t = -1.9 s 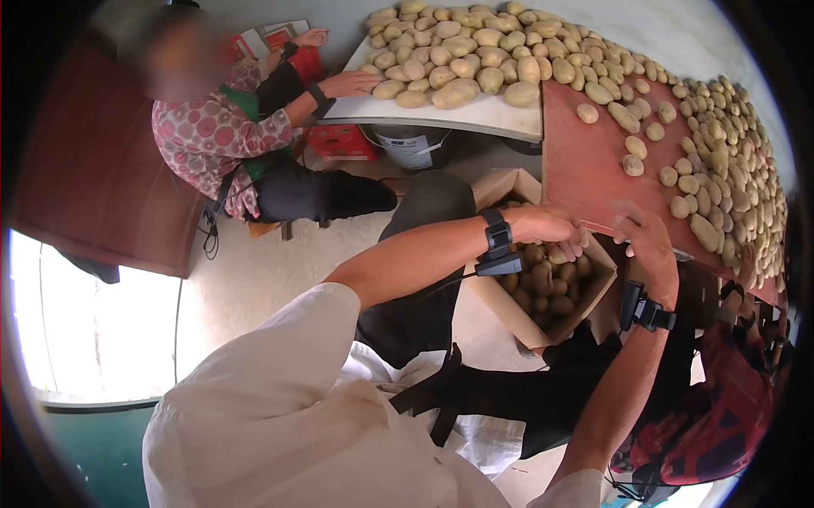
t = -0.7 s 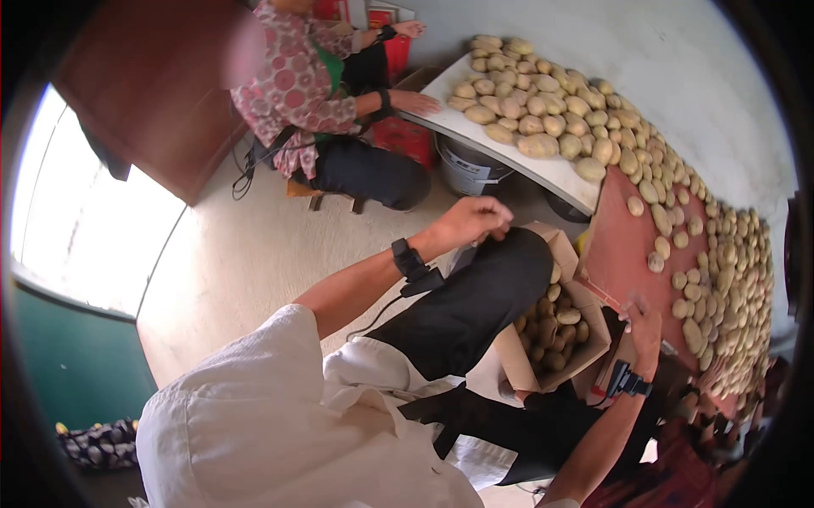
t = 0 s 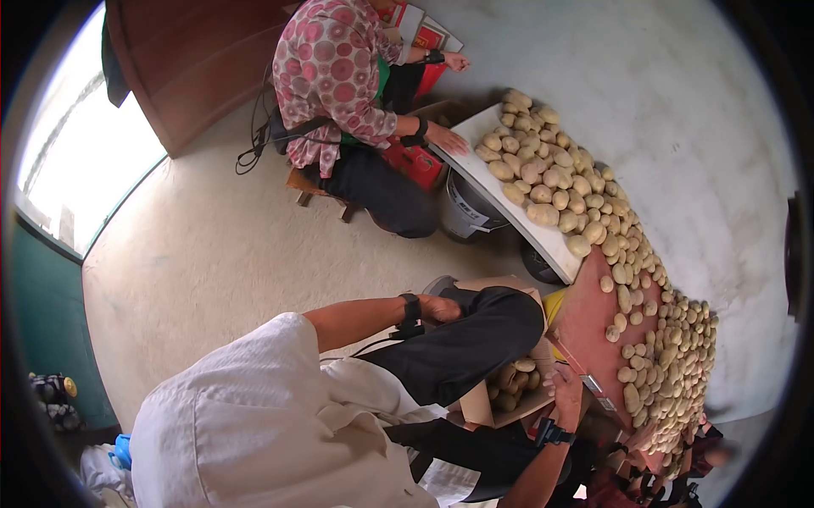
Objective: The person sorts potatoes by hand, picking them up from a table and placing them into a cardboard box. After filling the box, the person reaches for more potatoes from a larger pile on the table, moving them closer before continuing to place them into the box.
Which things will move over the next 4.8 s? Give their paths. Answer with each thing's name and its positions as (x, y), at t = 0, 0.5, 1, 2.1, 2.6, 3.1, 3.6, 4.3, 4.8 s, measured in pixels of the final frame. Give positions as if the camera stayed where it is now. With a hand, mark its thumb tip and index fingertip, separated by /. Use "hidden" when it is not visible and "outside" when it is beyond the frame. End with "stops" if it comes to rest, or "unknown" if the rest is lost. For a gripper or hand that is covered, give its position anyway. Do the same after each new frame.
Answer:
round potato with dark spot: (613, 333) (613, 333) (613, 333) (613, 333) (613, 333) (613, 333) (613, 333) (611, 331) (598, 318)
left hand: (447, 333)/(456, 331) (460, 330)/(453, 332) (455, 331)/(466, 326) (467, 337)/(474, 332) (458, 319)/(452, 317) (587, 280)/(578, 280) (620, 321)/(613, 322) (602, 315)/(596, 316) (595, 328)/(598, 312)
right hand: (555, 374)/(551, 368) (551, 378)/(548, 371) (547, 384)/(544, 377) (554, 392)/(554, 381) (570, 389)/(569, 382) (614, 377)/(612, 373) (638, 370)/(636, 370) (605, 335)/(616, 332) (603, 335)/(599, 332)

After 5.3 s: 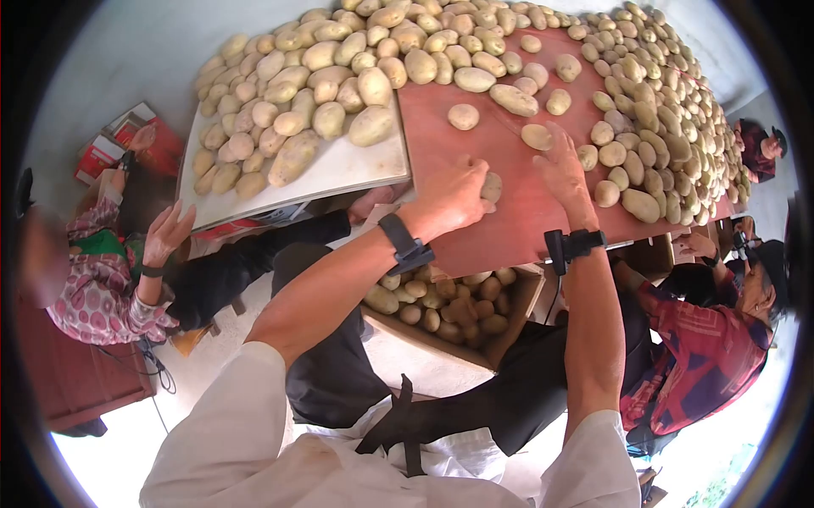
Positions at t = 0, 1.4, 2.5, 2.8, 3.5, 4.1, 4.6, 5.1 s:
round potato with dark spot: (490, 188) hidden (480, 210) (481, 210) (409, 199) hidden hidden hidden
small yellow oval potato: (537, 136) (506, 170) (510, 244) (509, 246) (504, 236) (500, 229) (512, 257) (517, 271)
left hand: (489, 208)/(479, 172) (471, 209)/(467, 201) (475, 218)/(469, 188) (481, 226)/(471, 196) (403, 234)/(397, 201) (395, 194)/(392, 180) (417, 187)/(410, 182) (427, 193)/(420, 186)
right hand: (539, 158)/(549, 124) (499, 174)/(507, 160) (504, 256)/(508, 237) (505, 260)/(511, 238) (500, 250)/(506, 238) (494, 238)/(503, 228) (508, 253)/(511, 243) (517, 266)/(515, 258)

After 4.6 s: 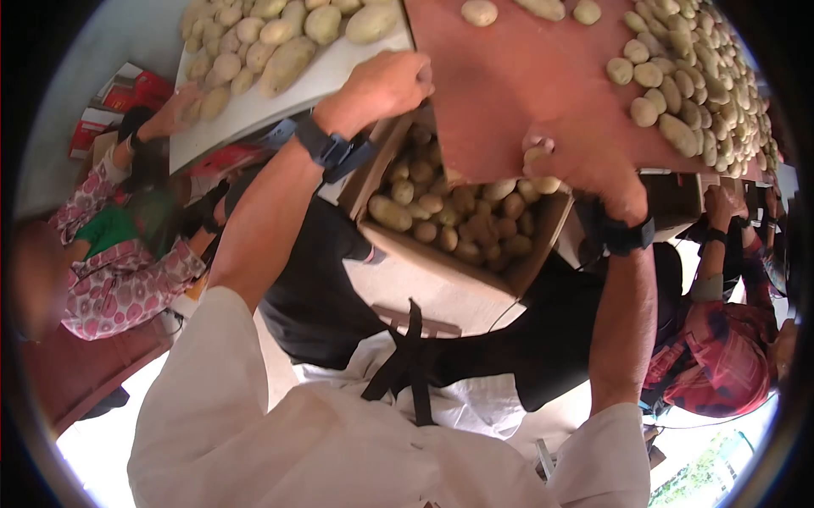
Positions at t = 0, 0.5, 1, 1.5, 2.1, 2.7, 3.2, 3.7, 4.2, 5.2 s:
small yellow oval potato: (541, 169) (547, 186) hidden hidden hidden hidden hidden hidden hidden hidden
round tan potato: (480, 11) (480, 11) (480, 11) (480, 11) (480, 11) (480, 11) (480, 11) (456, 32) (453, 38) (451, 39)
yellow-green oblong potato: (586, 11) (586, 11) (586, 11) (586, 11) (586, 11) (586, 11) (586, 11) (586, 11) (586, 11) (574, 32)
large long potato: (539, 5) (539, 5) (539, 5) (539, 5) (539, 5) (539, 5) (539, 5) (532, 48) (538, 90) (542, 89)
pinkish-brown oval potato: outside outside outside outside outside outside outside hidden hidden (539, 64)
pale greenish oval potato: outside outside outside outside outside outside outside outside (453, 5) (453, 5)
tan oblong potato: hidden outside outside outside outside outside outside outside (482, 21) (487, 26)
greenish oblong potato: hidden outside outside outside outside hidden hidden outside (512, 20) (518, 32)
left hand: (425, 87)/(417, 82) (437, 93)/(430, 87) (449, 93)/(439, 89) (450, 88)/(442, 84) (453, 88)/(445, 73) (455, 89)/(447, 72) (456, 60)/(443, 54) (466, 43)/(430, 5) (461, 48)/(424, 10) (457, 56)/(429, 18)
right hand: (536, 164)/(539, 153) (547, 180)/(544, 170) (551, 155)/(546, 147) (562, 93)/(564, 77) outside outside outside (493, 10)/outside (489, 38)/(501, 13) (567, 29)/(560, 7)

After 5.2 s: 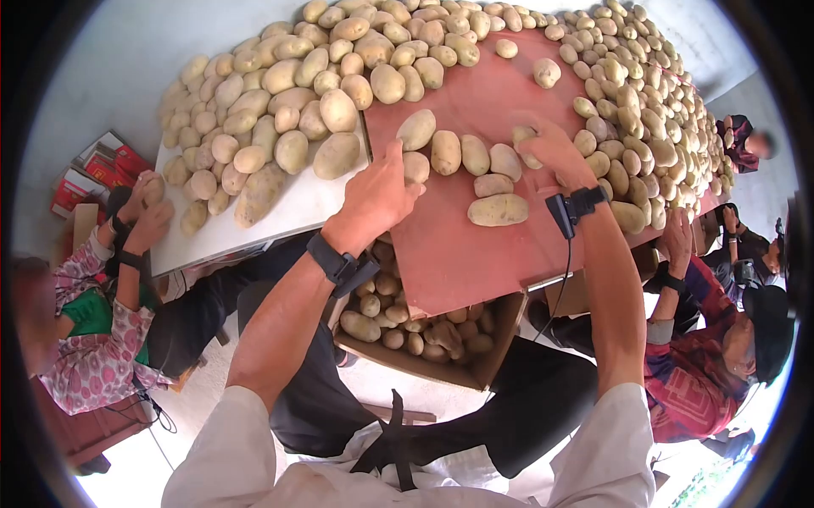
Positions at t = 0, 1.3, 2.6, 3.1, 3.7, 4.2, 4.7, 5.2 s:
round tan potato: (413, 168) (415, 172) (433, 221) (447, 255) (454, 270) (466, 325) hidden hidden
yellow-green oblong potato: (525, 144) (497, 269) (504, 267) (489, 275) (465, 372) stops
left hand: (419, 191)/(394, 149) (421, 187)/(398, 162) (431, 238)/(438, 203) (443, 279)/(460, 247) (454, 297)/(469, 268) (463, 348)/(484, 324) (489, 311)/(501, 294) (463, 264)/(446, 238)
right hand: (519, 143)/(514, 117) (508, 269)/(511, 244) (512, 284)/(508, 264) (499, 298)/(491, 277) (503, 342)/(509, 336) (527, 276)/(526, 272) (542, 267)/(542, 253) (533, 229)/(527, 210)

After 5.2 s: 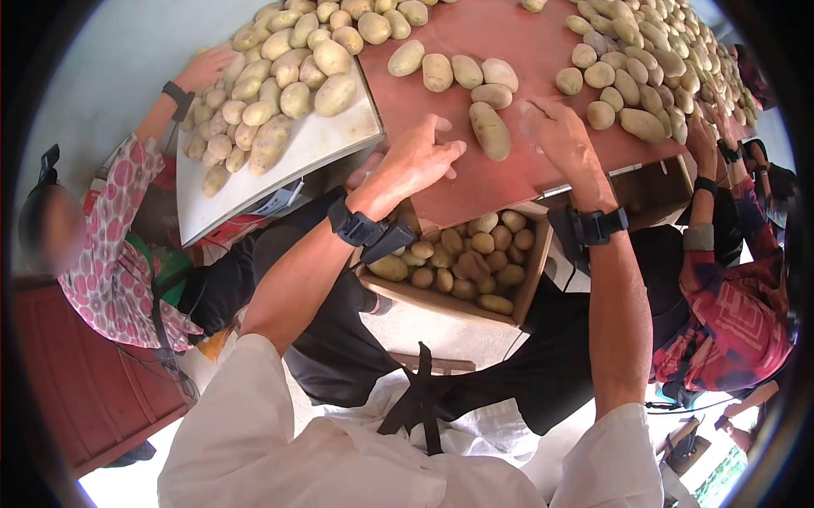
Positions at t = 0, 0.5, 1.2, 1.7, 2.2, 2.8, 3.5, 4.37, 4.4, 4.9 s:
large long potato: (490, 130) (457, 125) (417, 137) (413, 202) (413, 239) stops
pinkish-brown oval potato: (491, 95) (491, 95) (491, 95) (491, 95) (491, 95) (476, 109) (427, 133) hidden hidden hidden
left hand: (463, 148)/(448, 136) (464, 150)/(437, 122) (402, 155)/(392, 128) (390, 215)/(385, 188) (397, 163)/(386, 170) (425, 144)/(414, 143) (438, 148)/(426, 129) (381, 173)/(370, 173) (381, 169)/(371, 171) (396, 143)/(389, 144)
right hand: (526, 113)/(522, 106) (488, 143)/(472, 127) (486, 136)/(480, 133) (485, 130)/(480, 131) (518, 105)/(519, 103) (478, 112)/(489, 110) (459, 123)/(461, 134) (479, 136)/(473, 136) (481, 136)/(475, 137) (508, 102)/(512, 87)

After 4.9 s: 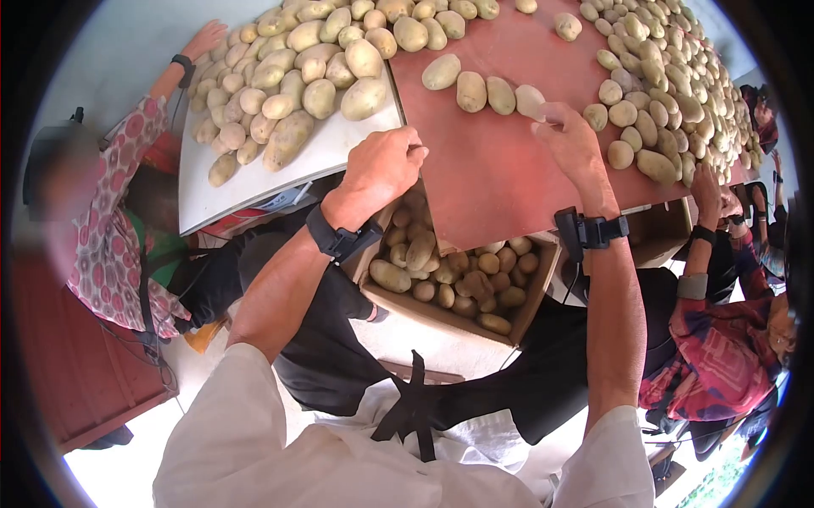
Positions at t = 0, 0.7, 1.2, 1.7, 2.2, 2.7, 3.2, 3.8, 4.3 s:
pale pinkish potato: (530, 103) (523, 100) (536, 125) (548, 152) (560, 182) (559, 191) (550, 213) (550, 256) (533, 256)
pale greenish oval potato: (441, 71) (448, 71) (453, 77) (466, 103) (460, 103) (455, 116) (451, 107) (444, 106) (439, 110)
tan oblong potato: (471, 91) (473, 88) (473, 102) (481, 136) stops
greenish oblong potato: (500, 95) (501, 94) (501, 106) (513, 146) stops
left hand: (421, 151)/(413, 151) (469, 108)/(451, 57) (472, 127)/(469, 82) (473, 161)/(482, 114) (471, 161)/(477, 113) (470, 150)/(469, 109) (465, 120)/(455, 103) (450, 108)/(443, 104) (447, 117)/(440, 102)
right hand: (537, 125)/(541, 110) (509, 115)/(515, 78) (500, 131)/(502, 90) (514, 176)/(517, 133) (558, 191)/(562, 183) (555, 192)/(561, 184) (542, 216)/(551, 206) (548, 262)/(550, 241) (555, 235)/(557, 224)

